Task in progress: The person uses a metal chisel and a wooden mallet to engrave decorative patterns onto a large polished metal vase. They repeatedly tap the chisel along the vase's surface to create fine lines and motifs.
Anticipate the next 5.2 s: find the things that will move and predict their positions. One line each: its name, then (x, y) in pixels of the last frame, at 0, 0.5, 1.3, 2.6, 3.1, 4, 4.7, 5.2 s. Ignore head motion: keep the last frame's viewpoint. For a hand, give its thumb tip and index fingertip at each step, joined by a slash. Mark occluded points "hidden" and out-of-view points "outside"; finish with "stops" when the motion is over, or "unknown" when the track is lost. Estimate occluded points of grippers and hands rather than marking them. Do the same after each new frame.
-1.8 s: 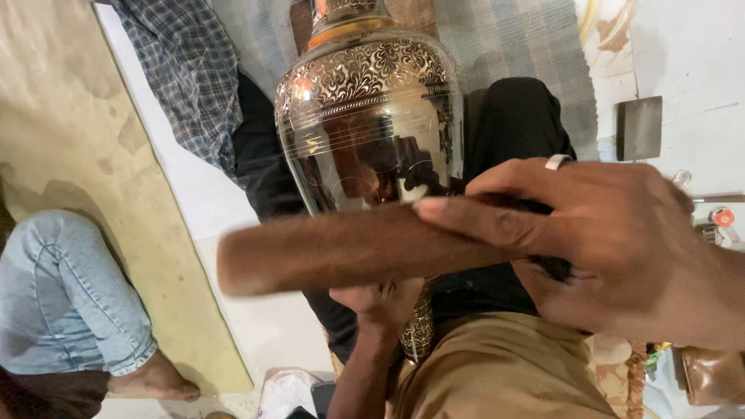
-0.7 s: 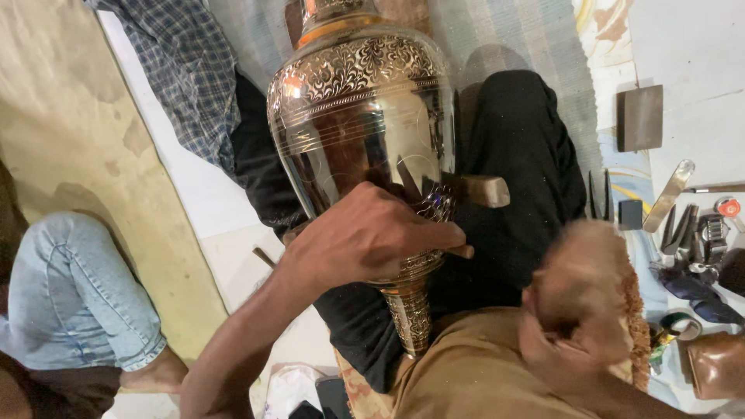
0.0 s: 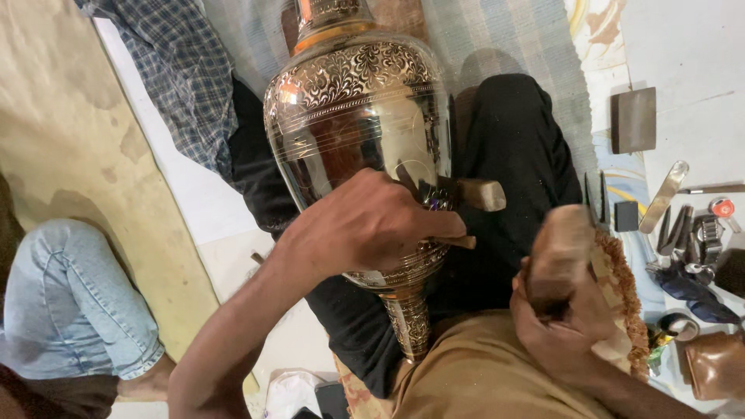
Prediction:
flat wooden mallet: (559, 262) (526, 228) (513, 246) (381, 231) (324, 253) (454, 176) (505, 226) (530, 239)
small metal chisel: (454, 241) (430, 223) (424, 243) hidden hidden (386, 220) (420, 214) (448, 234)
left hand: (407, 220)/(460, 225) (387, 260)/(412, 210) (385, 232)/(431, 223) (355, 257)/(354, 248) (357, 253)/(352, 248) (377, 224)/(368, 203) (401, 217)/(436, 195) (409, 219)/(467, 222)
right hand: (528, 273)/(552, 257) (553, 280)/(570, 220) (527, 268)/(545, 249) (526, 239)/(395, 211) (447, 243)/(328, 226) (492, 237)/(476, 159) (530, 277)/(543, 230) (519, 275)/(552, 245)

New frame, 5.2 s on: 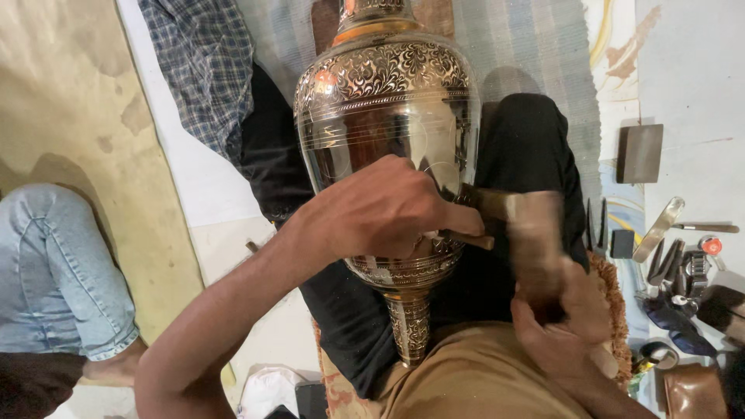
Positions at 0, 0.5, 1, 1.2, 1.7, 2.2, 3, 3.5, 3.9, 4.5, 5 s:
flat wooden mallet: (538, 254) (536, 245) (491, 198) (439, 214) (476, 170) (473, 212) (543, 241) (526, 244) (561, 204) (441, 181) (553, 158)
small metal chisel: (468, 239) (459, 234) (402, 223) (402, 223) (403, 223) (427, 222) (465, 221) (459, 222) (446, 202) (381, 218) (419, 201)
left hand: (430, 221)/(487, 229) (412, 236)/(468, 216) (383, 247)/(396, 204) (378, 250)/(378, 216) (377, 238)/(390, 217) (395, 255)/(416, 216) (421, 216)/(485, 202) (436, 214)/(487, 212) (397, 218)/(451, 185) (371, 237)/(366, 204) (389, 231)/(402, 193)
right hand: (523, 288)/(560, 261) (539, 295)/(572, 245) (569, 251)/(536, 165) (570, 242)/(473, 185) (535, 240)/(534, 142) (549, 263)/(509, 194) (512, 293)/(547, 243) (509, 279)/(540, 251) (559, 256)/(580, 210) (559, 210)/(462, 150) (527, 225)/(511, 168)

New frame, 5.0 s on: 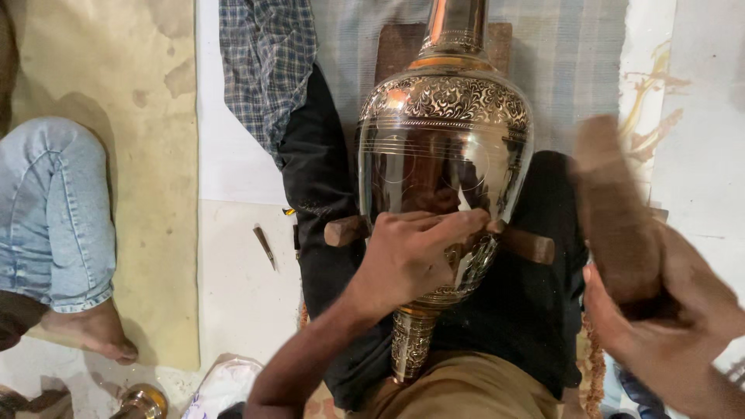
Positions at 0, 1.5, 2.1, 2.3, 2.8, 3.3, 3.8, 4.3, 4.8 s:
flat wooden mallet: (619, 221) (503, 225) (529, 211) (556, 223) (609, 310) (574, 314) (544, 254) (597, 232) (475, 228)
small metal chisel: (485, 228) hidden (442, 230) (460, 225) (498, 250) (449, 220) (478, 234) (472, 238) hidden
left hand: (443, 249)/(475, 215) (414, 250)/(421, 220) (418, 249)/(431, 225) (426, 248)/(446, 213) (445, 260)/(500, 235) (461, 237)/(473, 206) (437, 250)/(479, 217) (430, 251)/(460, 227) (414, 260)/(425, 233)
right hand: (573, 276)/(580, 221) (598, 263)/(521, 193) (623, 271)/(577, 177) (626, 291)/(598, 194) (600, 352)/(634, 297) (537, 359)/(589, 318) (551, 311)/(578, 253) (607, 300)/(633, 209) (598, 279)/(504, 205)

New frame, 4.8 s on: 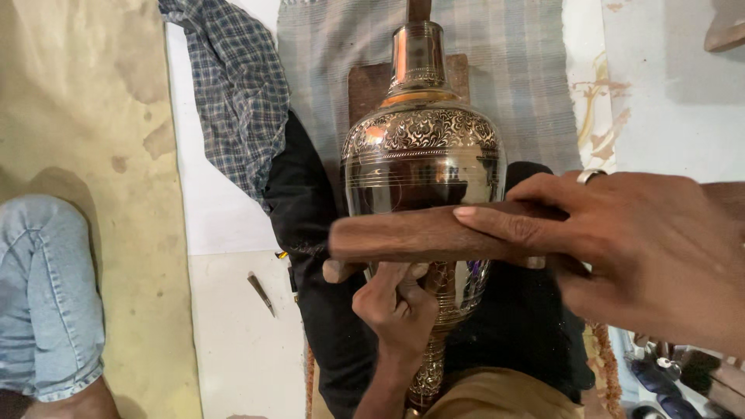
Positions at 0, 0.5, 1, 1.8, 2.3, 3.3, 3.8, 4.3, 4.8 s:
flat wooden mallet: (454, 235) (431, 261) (465, 229) (541, 293) (565, 317) (483, 221) (445, 244) (421, 266) (460, 260)
small metal chisel: hidden hidden hidden hidden (451, 248) (424, 249) hidden hidden hidden
left hand: (403, 275)/(409, 247) (402, 277)/(403, 263) (410, 273)/(422, 260) (443, 281)/(491, 268) (437, 256)/(463, 231) (402, 266)/(413, 247) (406, 278)/(401, 250) (403, 281)/(401, 269) (411, 272)/(421, 268)
right hand: (571, 263)/(477, 210) (554, 293)/(437, 242) (571, 271)/(478, 200) (582, 344)/(582, 304) (542, 352)/(571, 316) (545, 261)/(487, 172) (581, 274)/(469, 226) (548, 274)/(441, 244) (573, 285)/(477, 232)

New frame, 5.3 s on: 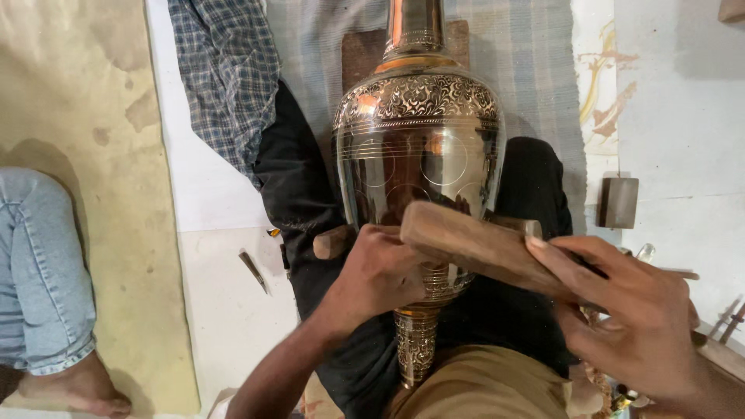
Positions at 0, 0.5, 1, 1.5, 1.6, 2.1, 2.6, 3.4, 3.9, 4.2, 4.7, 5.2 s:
flat wooden mallet: (503, 256) (558, 320) (512, 258) (429, 249) (396, 231) (424, 252) (443, 268) (539, 234) (516, 284) (527, 306) (436, 247) (441, 283)
small metal chisel: hidden (482, 274) (398, 253) hidden hidden hidden hidden (434, 255) (459, 253) (477, 252) (391, 272) (425, 261)
left hand: (416, 266)/(443, 242) (434, 260)/(496, 261) (396, 253)/(398, 239) (393, 272)/(397, 259) (393, 275)/(396, 259) (391, 272)/(390, 264) (405, 269)/(403, 249) (407, 270)/(427, 252) (439, 267)/(488, 256) (440, 248)/(484, 243) (389, 275)/(383, 258) (393, 276)/(397, 271)
right hand: (570, 310)/(539, 245) (537, 340)/(567, 302) (515, 305)/(535, 249) (542, 269)/(435, 225) (516, 248)/(419, 188) (532, 267)/(426, 232) (492, 286)/(392, 258) (583, 295)/(563, 218) (539, 332)/(554, 280) (517, 335)/(550, 298) (497, 304)/(481, 240) (502, 295)/(406, 269)

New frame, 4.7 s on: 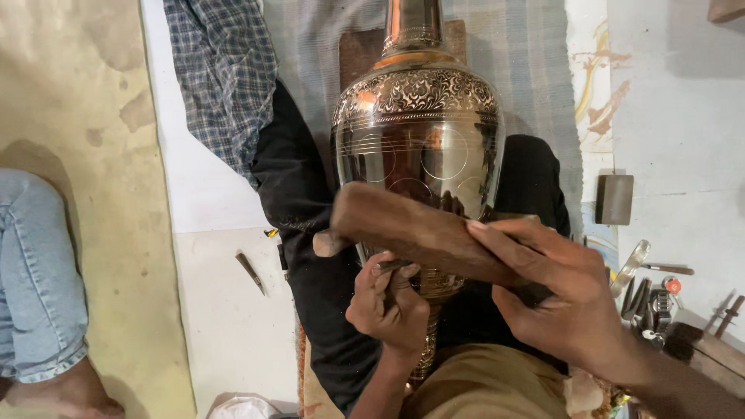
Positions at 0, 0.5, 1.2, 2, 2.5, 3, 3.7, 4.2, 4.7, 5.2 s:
flat wooden mallet: (436, 239) (443, 273) (603, 247) (565, 294) (509, 253) (415, 216) (459, 229) (502, 268) (516, 274) (526, 265)
small metal chisel: (393, 265) (427, 253) (478, 234) (481, 260) (462, 231) hidden hidden hidden (484, 251) (488, 246)
left hand: (391, 269)/(385, 252) (395, 270)/(399, 265) (425, 259)/(475, 220) (437, 235)/(498, 250) (425, 256)/(460, 213) (398, 249)/(408, 231) (415, 262)/(435, 236) (443, 256)/(488, 243) (434, 238)/(496, 240) (434, 243)/(495, 238)
right hand: (499, 292)/(481, 229) (504, 283)/(408, 260) (534, 316)/(550, 296) (498, 297)/(512, 290) (538, 309)/(545, 278) (513, 269)/(500, 221) (555, 269)/(549, 246) (525, 309)/(538, 292) (495, 310)/(508, 300) (512, 305)/(523, 294)

